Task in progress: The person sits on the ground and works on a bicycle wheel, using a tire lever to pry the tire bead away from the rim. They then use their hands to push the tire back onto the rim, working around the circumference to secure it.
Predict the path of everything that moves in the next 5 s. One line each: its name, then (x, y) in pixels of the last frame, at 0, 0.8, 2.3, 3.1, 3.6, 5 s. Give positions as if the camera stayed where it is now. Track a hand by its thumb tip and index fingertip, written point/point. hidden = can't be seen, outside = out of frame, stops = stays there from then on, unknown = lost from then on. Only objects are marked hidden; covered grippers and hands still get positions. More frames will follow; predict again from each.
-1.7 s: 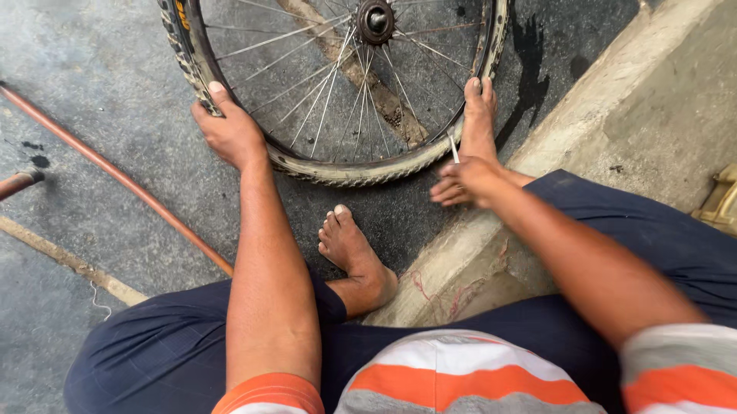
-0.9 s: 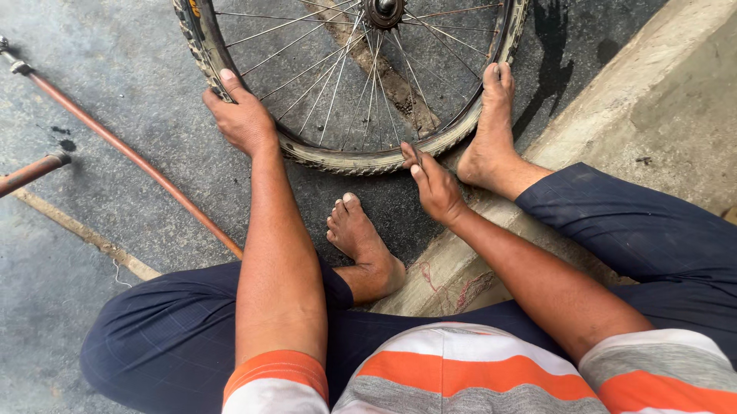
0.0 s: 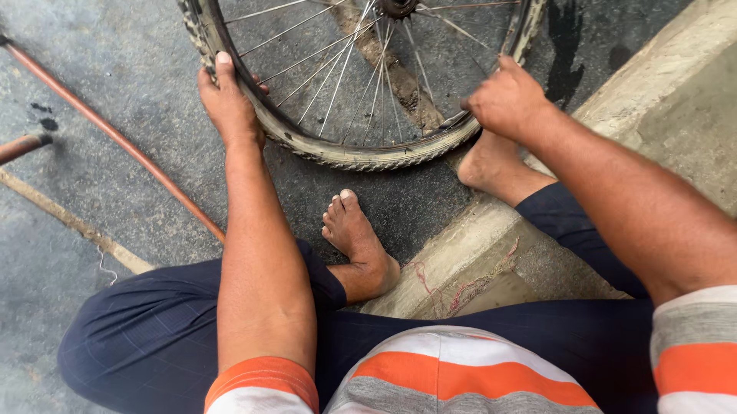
metal tire lever: (456, 117) (457, 152) (476, 112) (500, 159) (453, 157) (422, 176)
left hand: (221, 56)/(228, 64) (221, 59)/(228, 67) (212, 53)/(205, 64) (216, 56)/(209, 69) (214, 57)/(208, 71) (266, 79)/(209, 81)
right hand: (482, 106)/(475, 110) (466, 175)/(470, 164) (484, 108)/(487, 113) (467, 162)/(472, 135) (453, 188)/(458, 179) (412, 190)/(404, 191)

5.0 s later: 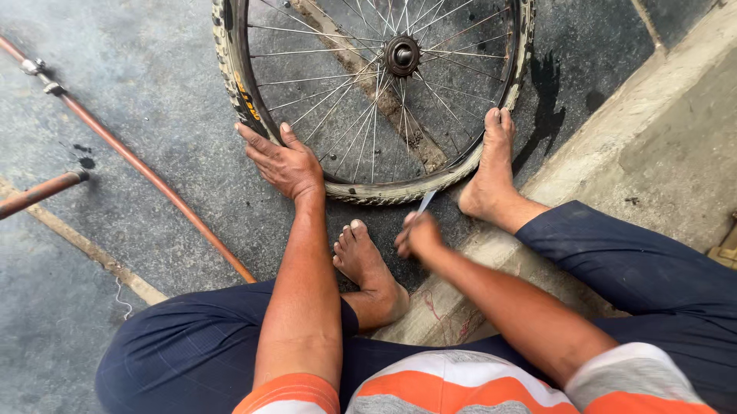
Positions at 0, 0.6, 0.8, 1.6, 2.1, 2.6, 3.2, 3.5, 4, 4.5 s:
bicycle wheel with knobby tire: (401, 56) (397, 56) (394, 65) (416, 95) (436, 153) (429, 161) (400, 124) (385, 98) (383, 72) (385, 39)
metal tire lever: (423, 208) (406, 239) (406, 239) (406, 239) (406, 239) (406, 239) (406, 239) (406, 239) (406, 239) (382, 226)
left hand: (284, 126)/(235, 129) (234, 86)/(208, 86) (225, 60)/(212, 68) (217, 60)/(234, 75) outside outside (236, 9)/outside (258, 137)/(248, 149) (268, 122)/(223, 116) (393, 170)/(394, 156)
right hand: (415, 221)/(407, 223) (515, 56)/(520, 57) (522, 26)/(513, 41) (568, 39)/(540, 56) (604, 72)/(581, 68) (558, 54)/(558, 49) (554, 57)/(539, 68) (521, 47)/(516, 66) (510, 33)/(516, 44) (398, 221)/(395, 217)

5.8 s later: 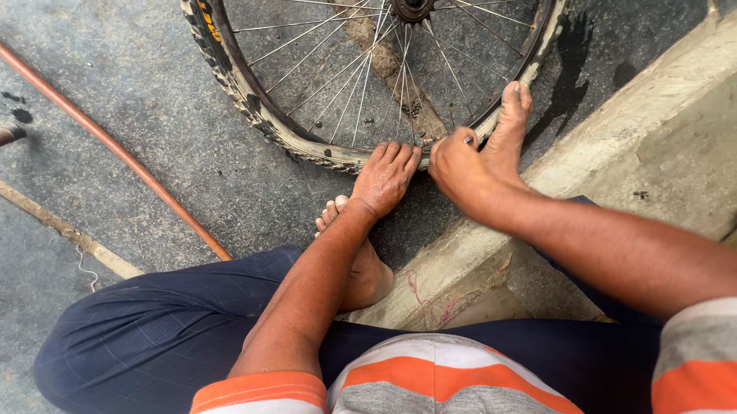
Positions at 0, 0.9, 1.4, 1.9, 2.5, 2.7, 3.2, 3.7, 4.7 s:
metal tire lever: (468, 140) (457, 164) (441, 169) (458, 154) (398, 156) (378, 146) (366, 158) (373, 180) (396, 193)
left hand: (406, 172)/(417, 146) (412, 170)/(420, 150) (419, 180)/(423, 150) (236, 78)/(203, 83) (240, 77)/(239, 89) (237, 78)/(238, 92) (239, 81)/(240, 93) stops
right hand: (448, 171)/(454, 150) (458, 188)/(469, 165) (437, 185)/(436, 183) (444, 172)/(444, 168) (405, 166)/(409, 161) (393, 136)/(381, 135) (372, 149)/(387, 150) (384, 209)/(385, 178) (410, 194)/(417, 205)

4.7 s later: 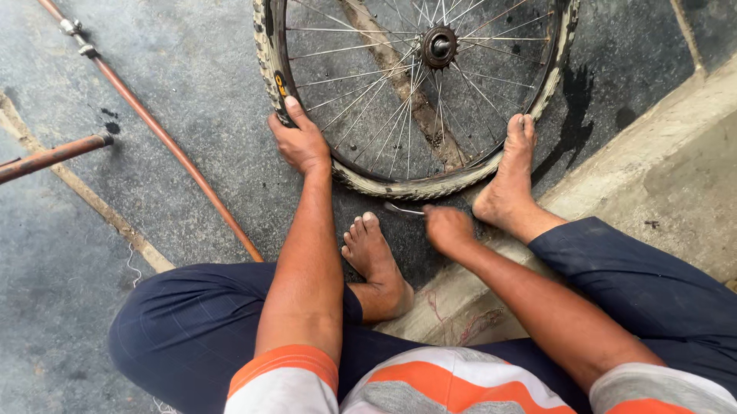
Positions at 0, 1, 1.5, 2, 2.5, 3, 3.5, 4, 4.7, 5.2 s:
metal tire lever: (411, 212) (411, 161) (442, 164) (417, 216) (387, 211) (436, 192) (435, 163) (433, 176) (429, 193) (405, 212)
left hand: (290, 100)/(279, 112) (287, 94)/(274, 106) (287, 95)/(278, 108) (287, 92)/(279, 103) (283, 94)/(273, 108) (283, 80)/(267, 86) (281, 80)/(264, 93) (282, 78)/(265, 92) (278, 77)/(268, 89) (297, 80)/(262, 73)
right hand: (425, 211)/(431, 222) (420, 159)/(420, 154) (417, 194)/(422, 171) (420, 256)/(416, 223) (388, 223)/(384, 226) (441, 198)/(448, 199) (448, 155)/(446, 157) (437, 176)/(447, 176) (439, 211)/(442, 205) (396, 218)/(394, 221)

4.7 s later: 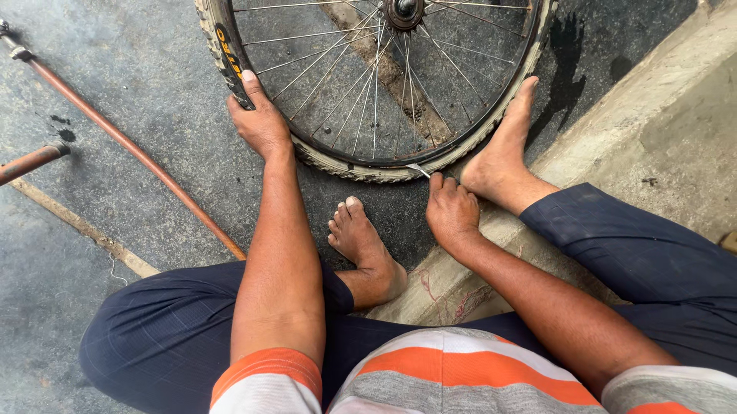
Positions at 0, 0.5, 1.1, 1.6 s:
bicycle wheel with knobby tire: (403, 9) (406, 8) (397, 26) (409, 38)
metal tire lever: (426, 174) (404, 196) (411, 232) (405, 243)
left hand: (246, 75)/(242, 90) (263, 76)/(228, 74) (431, 160)/(422, 161) (435, 170)/(432, 169)
right hand: (439, 191)/(441, 184) (396, 204)/(394, 206) (407, 221)/(406, 225) (397, 229)/(393, 229)

